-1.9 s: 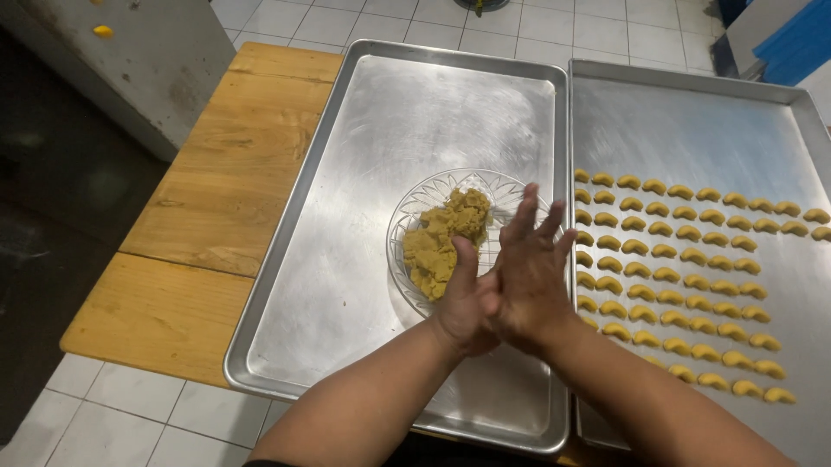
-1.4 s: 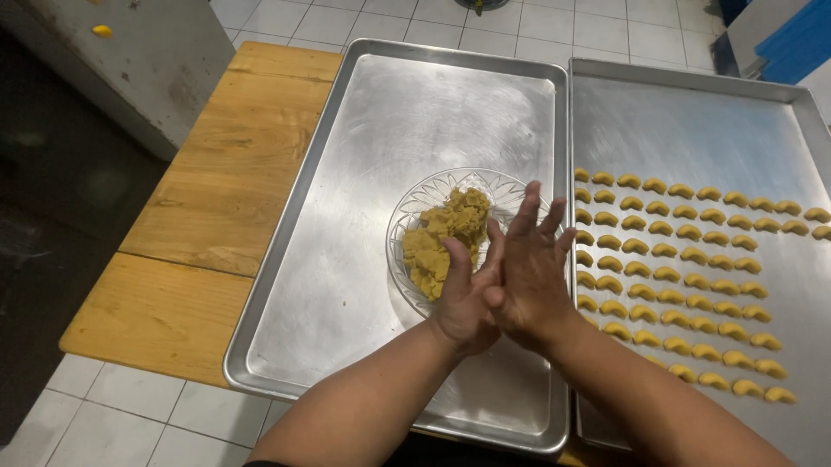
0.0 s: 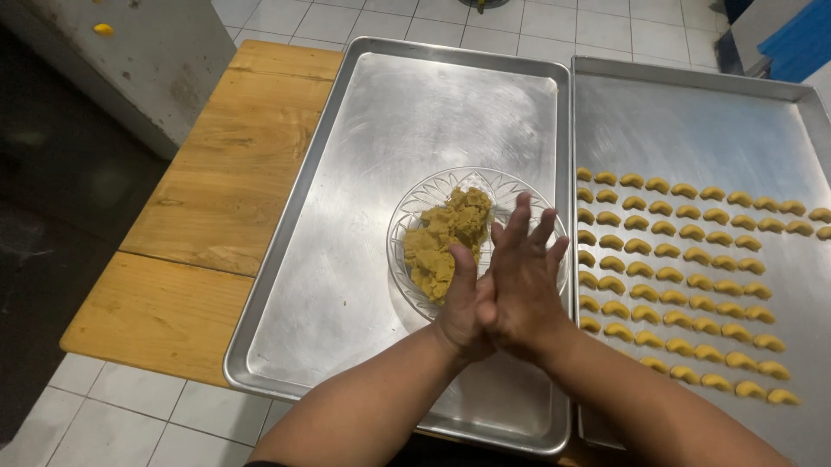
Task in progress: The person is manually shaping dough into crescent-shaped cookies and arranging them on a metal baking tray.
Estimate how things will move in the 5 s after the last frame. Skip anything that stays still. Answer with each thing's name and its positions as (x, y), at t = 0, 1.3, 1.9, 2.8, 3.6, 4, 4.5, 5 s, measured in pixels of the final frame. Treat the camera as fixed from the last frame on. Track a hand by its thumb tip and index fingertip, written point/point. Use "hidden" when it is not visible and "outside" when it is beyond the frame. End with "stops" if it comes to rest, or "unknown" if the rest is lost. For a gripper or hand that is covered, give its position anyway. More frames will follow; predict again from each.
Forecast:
small yellow dough piece: hidden hidden hidden (486, 284) (530, 313) (611, 358) (796, 403) outside
left hand: (444, 238)/(544, 214) (443, 242)/(524, 214) (449, 249)/(530, 202) (419, 233)/(476, 207) (502, 261)/(526, 241) (560, 302)/(554, 268) (727, 355)/(710, 314) (762, 347)/(745, 315)
right hand: (484, 318)/(518, 211) (489, 310)/(532, 209) (485, 323)/(523, 218) (493, 300)/(495, 273) (512, 312)/(516, 305) (571, 348)/(572, 329) (740, 400)/(748, 383) (782, 366)/(787, 353)

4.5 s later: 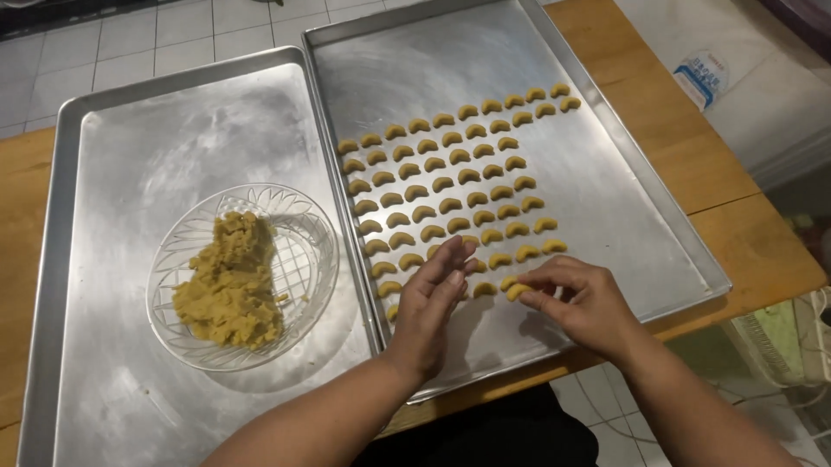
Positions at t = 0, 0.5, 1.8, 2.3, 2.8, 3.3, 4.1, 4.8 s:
small yellow dough piece: (517, 291) (550, 243) (579, 117) stops
left hand: (458, 274)/(458, 236) (503, 246)/(495, 220) (541, 181)/(531, 161) (520, 172)/(513, 153) (514, 170)/(506, 152) (515, 170)/(506, 153) (366, 199)/(357, 178) (210, 251)/(199, 233)
right hand: (517, 296)/(518, 278) (552, 245)/(554, 232) (580, 118)/(582, 113) (596, 116)/(588, 101) (582, 128)/(576, 120) (586, 132)/(578, 122) (469, 181)/(462, 176) (286, 240)/(255, 218)

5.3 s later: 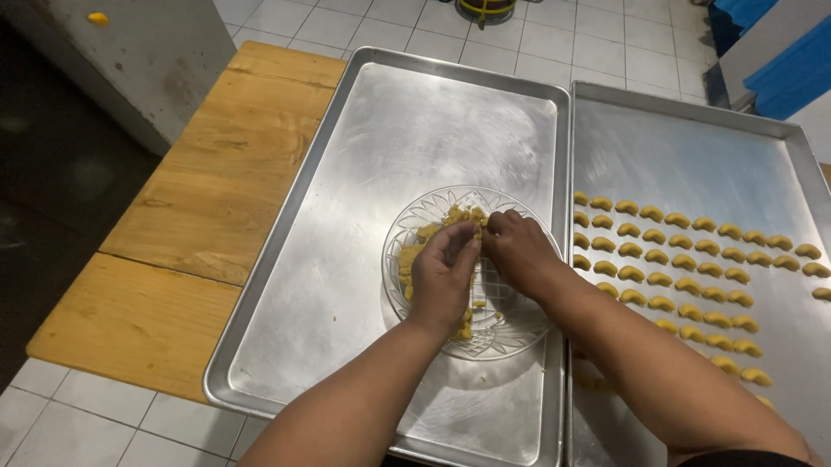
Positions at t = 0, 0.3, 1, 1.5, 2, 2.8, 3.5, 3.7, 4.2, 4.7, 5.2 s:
small yellow dough piece: hidden hidden hidden (483, 300) hidden hidden (497, 315) (497, 313) hidden hidden hidden
left hand: (479, 244)/(474, 223) (473, 243)/(470, 224) (467, 234)/(494, 233) (424, 232)/(512, 261) (422, 230)/(521, 228) (420, 237)/(521, 218) (427, 241)/(529, 250) (422, 230)/(538, 231) (435, 241)/(537, 231) (440, 249)/(533, 243) (447, 261)/(534, 258)
right hand: (487, 251)/(484, 243) (490, 258)/(491, 257) (499, 314)/(461, 287) (506, 264)/(497, 212) (457, 279)/(493, 188) (483, 287)/(530, 224) (484, 274)/(509, 207) (522, 289)/(521, 206) (498, 307)/(520, 220) (499, 316)/(539, 224) (500, 315)/(550, 224)

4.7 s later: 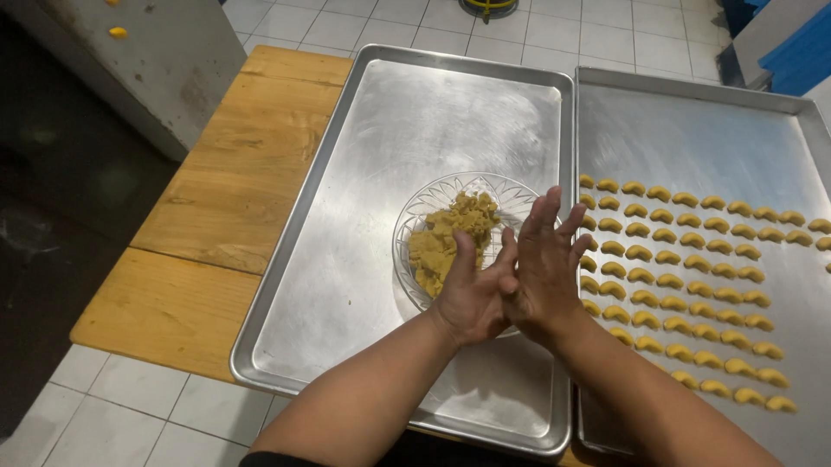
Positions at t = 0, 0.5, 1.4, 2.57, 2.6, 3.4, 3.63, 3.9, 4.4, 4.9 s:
left hand: (442, 228)/(532, 220) (450, 242)/(536, 236) (432, 222)/(546, 210) (461, 236)/(528, 239) (461, 232)/(518, 233) (447, 235)/(550, 223) (455, 231)/(524, 234) (445, 227)/(556, 225) (455, 242)/(516, 232) (457, 245)/(511, 239)
right hand: (502, 290)/(539, 202) (502, 289)/(549, 201) (499, 300)/(529, 211) (468, 330)/(497, 240) (460, 353)/(485, 250) (510, 300)/(543, 211) (477, 364)/(500, 247) (519, 309)/(528, 217) (476, 389)/(499, 259) (480, 371)/(503, 256)

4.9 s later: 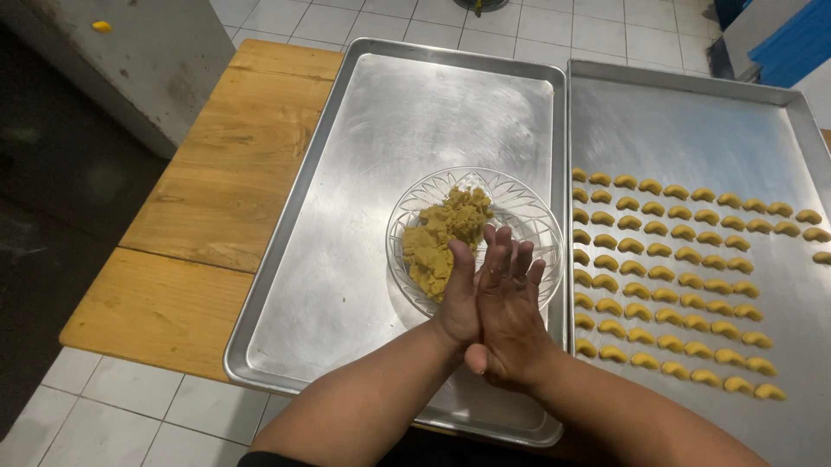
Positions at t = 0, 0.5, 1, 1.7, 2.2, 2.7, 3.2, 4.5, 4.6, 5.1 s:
small yellow dough piece: hidden hidden hidden hidden (488, 283) (475, 270) (489, 269) (816, 297) outside (789, 257)
left hand: (452, 240)/(506, 234) (452, 244)/(513, 232) (450, 255)/(535, 220) (447, 235)/(540, 217) (414, 231)/(496, 217) (407, 224)/(453, 209) (459, 238)/(481, 202) (703, 337)/(696, 303) (749, 341)/(744, 313) (760, 338)/(758, 319)
right hand: (476, 366)/(498, 251) (461, 380)/(495, 250) (472, 359)/(508, 241) (474, 342)/(509, 235) (515, 261)/(567, 192) (477, 279)/(479, 260) (488, 269)/(485, 262) (811, 302)/(813, 289) outside (788, 256)/(790, 251)

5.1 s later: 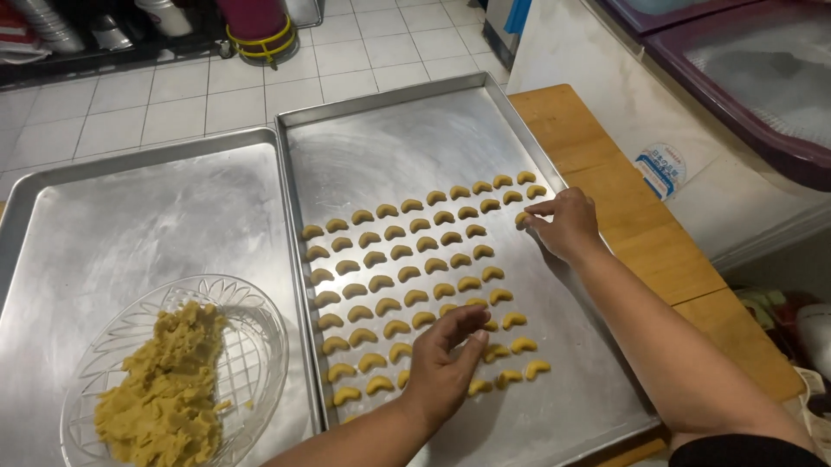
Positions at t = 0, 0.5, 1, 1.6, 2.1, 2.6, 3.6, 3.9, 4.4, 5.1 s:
small yellow dough piece: hidden hidden hidden hidden hidden hidden (161, 388) (152, 408) (138, 408) (118, 410)
left hand: (484, 334)/(484, 311) (486, 334)/(488, 316) (486, 332)/(488, 314) (362, 339)/(363, 318) (65, 363)/(69, 345) (122, 367)/(123, 350) (60, 376)/(161, 329) (79, 381)/(178, 333) (112, 382)/(205, 320) (23, 377)/(110, 326)
right hand: (525, 217)/(527, 211) (531, 219)/(531, 203) (553, 224)/(527, 209) (431, 281)/(423, 265) (255, 358)/(232, 344) (232, 329)/(226, 324) (228, 410)/(170, 381) (220, 433)/(150, 429) (160, 421)/(138, 423) (202, 415)/(210, 412)

